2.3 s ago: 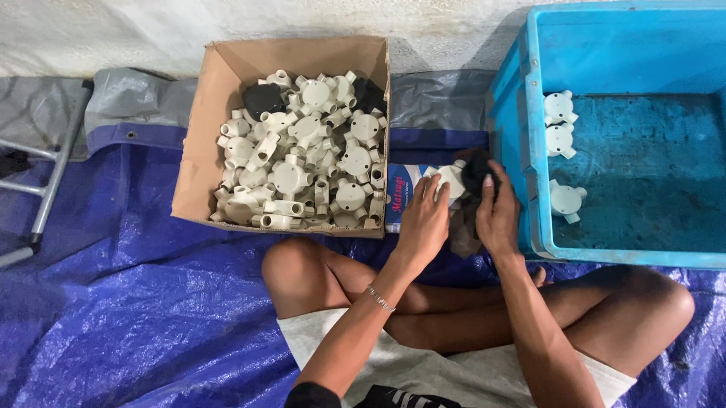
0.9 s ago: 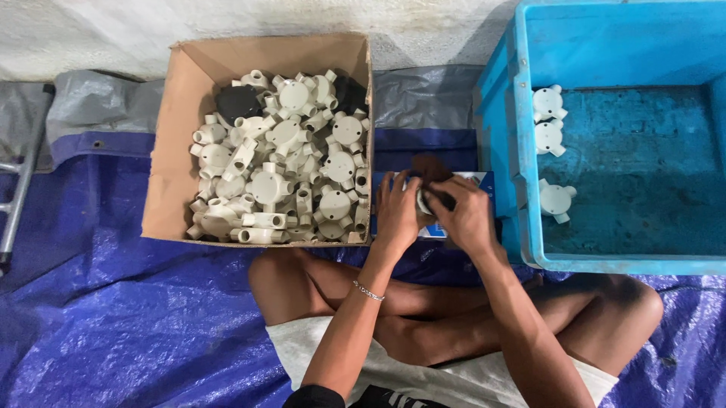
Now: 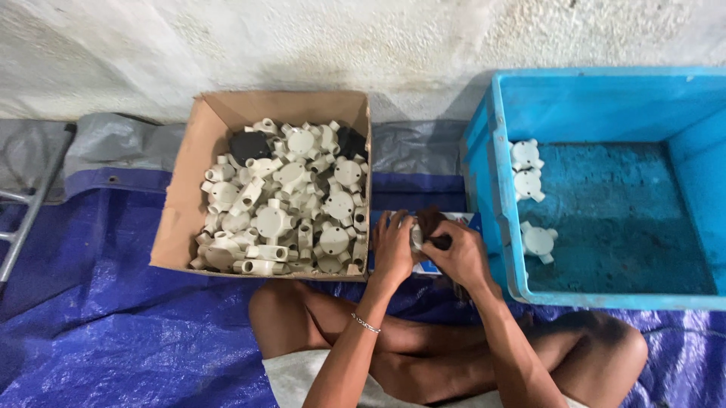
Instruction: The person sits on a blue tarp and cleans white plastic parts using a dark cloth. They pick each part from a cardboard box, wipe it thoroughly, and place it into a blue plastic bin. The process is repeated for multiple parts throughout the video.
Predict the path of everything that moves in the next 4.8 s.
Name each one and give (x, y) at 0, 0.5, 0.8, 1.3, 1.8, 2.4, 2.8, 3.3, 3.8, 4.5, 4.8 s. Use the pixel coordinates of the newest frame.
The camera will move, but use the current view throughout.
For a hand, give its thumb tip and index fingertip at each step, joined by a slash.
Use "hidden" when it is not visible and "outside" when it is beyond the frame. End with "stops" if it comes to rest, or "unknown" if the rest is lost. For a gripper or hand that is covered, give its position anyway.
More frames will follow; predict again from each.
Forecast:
white plastic junction box: (417, 237) (420, 238) (423, 237) (416, 239) (423, 237) (417, 243) hidden hidden hidden (430, 245) (430, 239)
dark cloth: (434, 228) (433, 222) (443, 224) (431, 229) (438, 229) (428, 239) (433, 248) (432, 250) (437, 248) (444, 249) (448, 251)
left hand: (427, 251)/(414, 225) (429, 249)/(415, 225) (432, 253)/(417, 225) (424, 250)/(415, 226) (433, 255)/(418, 226) (422, 247)/(413, 225) (424, 245)/(414, 223) (422, 250)/(417, 225) (426, 251)/(419, 222) (425, 234)/(414, 239) (437, 259)/(415, 229)
right hand: (426, 242)/(431, 235) (426, 230)/(429, 228) (436, 230)/(441, 228) (419, 243)/(422, 242) (432, 240)/(436, 235) (419, 248)/(417, 245) (419, 250)/(419, 241) (418, 248)/(418, 240) (438, 254)/(435, 249) (447, 228)/(447, 222) (448, 224)/(447, 217)

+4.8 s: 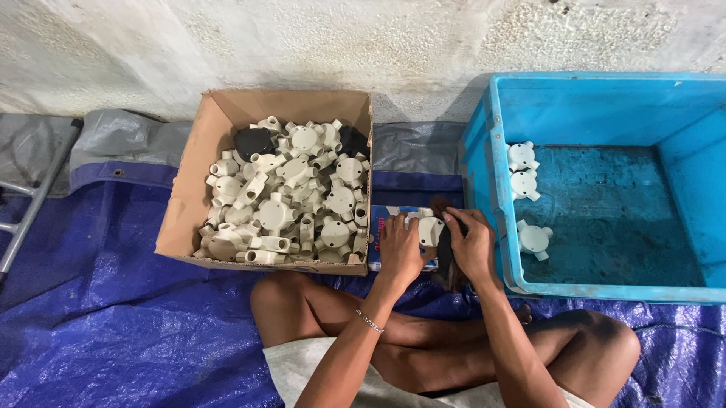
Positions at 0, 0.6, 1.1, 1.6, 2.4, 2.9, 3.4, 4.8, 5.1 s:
white plastic junction box: (429, 231) (426, 233) (424, 232) (423, 229) (426, 232) (416, 218) (426, 235) (427, 225) (419, 208)
dark cloth: (447, 243) (441, 233) (440, 236) (439, 238) (444, 241) (445, 225) (447, 243) (442, 217) (442, 246)
left hand: (436, 251)/(414, 222) (429, 256)/(415, 223) (435, 254)/(416, 221) (434, 247)/(408, 218) (432, 254)/(409, 227) (414, 237)/(398, 209) (442, 262)/(416, 234) (441, 233)/(424, 219) (427, 221)/(408, 207)
right hand: (447, 216)/(446, 210) (438, 224)/(437, 219) (435, 222)/(433, 218) (437, 216)/(437, 214) (441, 208)/(442, 206) (451, 172)/(452, 170) (441, 204)/(442, 202) (437, 219)/(431, 212) (441, 244)/(433, 235)

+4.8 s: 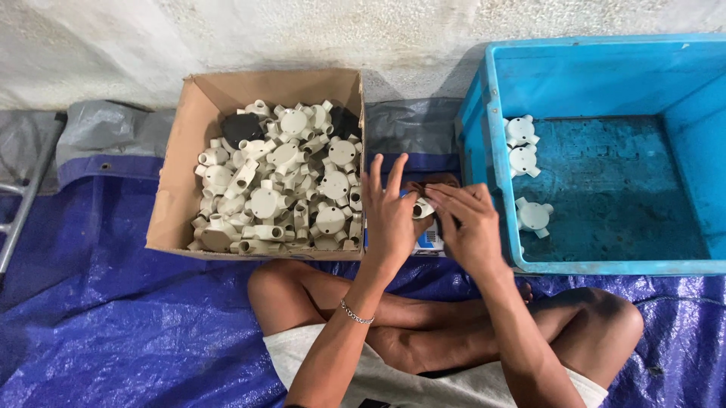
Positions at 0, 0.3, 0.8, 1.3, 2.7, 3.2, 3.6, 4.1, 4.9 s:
white plastic junction box: (422, 207) (413, 190) (415, 207) (418, 201) (421, 211) (409, 194) (430, 206) (415, 216) (405, 204)
dark cloth: (436, 198) (438, 229) (432, 189) (459, 220) (463, 219) (428, 239) (460, 237) (473, 230) (453, 212)
left hand: (436, 215)/(418, 201) (421, 203)/(401, 190) (439, 205)/(417, 194) (428, 215)/(417, 191) (423, 222)/(420, 197) (413, 204)/(404, 187) (423, 218)/(424, 194) (423, 230)/(416, 206) (413, 209)/(404, 189)
right hand: (431, 201)/(424, 194) (437, 226)/(427, 217) (429, 212)/(422, 204) (491, 194)/(491, 179) (470, 195)/(479, 167) (426, 224)/(414, 213) (438, 227)/(448, 198) (465, 217)/(472, 184) (477, 182)/(472, 172)

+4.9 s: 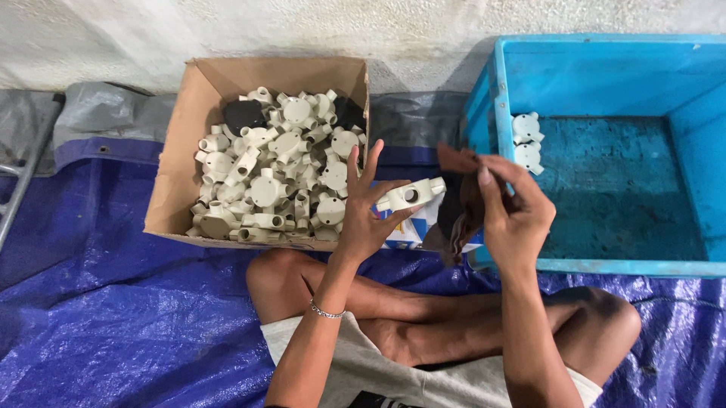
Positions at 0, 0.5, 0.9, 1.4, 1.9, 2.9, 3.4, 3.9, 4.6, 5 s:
white plastic junction box: (411, 195) (397, 204) (417, 198) (385, 162) (421, 189) (512, 185) (547, 183) stops
dark cloth: (459, 204) (442, 207) (453, 192) (447, 185) (418, 211) stops
left hand: (418, 200)/(410, 180) (413, 206)/(406, 185) (425, 215)/(420, 189) (397, 168)/(380, 162) (431, 190)/(413, 186) (543, 191)/(540, 193) (543, 163)/(550, 159) (358, 181)/(353, 166) (312, 198)/(308, 204) (309, 193)/(302, 177)
right hand: (485, 174)/(481, 164) (454, 206)/(444, 196) (471, 182)/(470, 172) (494, 169)/(491, 158) (428, 232)/(455, 167) (552, 192)/(554, 195) (548, 162)/(544, 151) (365, 178)/(359, 173) (331, 194)/(318, 191) (309, 194)/(298, 166)

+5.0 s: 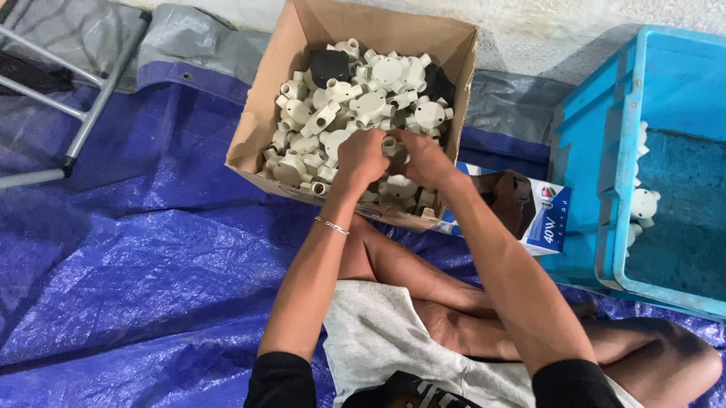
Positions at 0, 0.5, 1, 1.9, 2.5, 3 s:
dark cloth: (503, 198) (503, 198) (511, 215) (545, 191) (505, 185) (511, 187)
white plastic junction box: (391, 148) (476, 158) (496, 192) (501, 201) (490, 202) (493, 200)
left hand: (387, 162)/(383, 144) (475, 143)/(463, 139) (497, 177)/(486, 173) (499, 228)/(495, 184) (500, 219)/(485, 162) (494, 228)/(509, 158)
right hand: (391, 163)/(386, 131) (486, 150)/(482, 127) (496, 229)/(512, 193) (542, 197)/(556, 180) (504, 192)/(505, 176) (507, 197)/(512, 181)

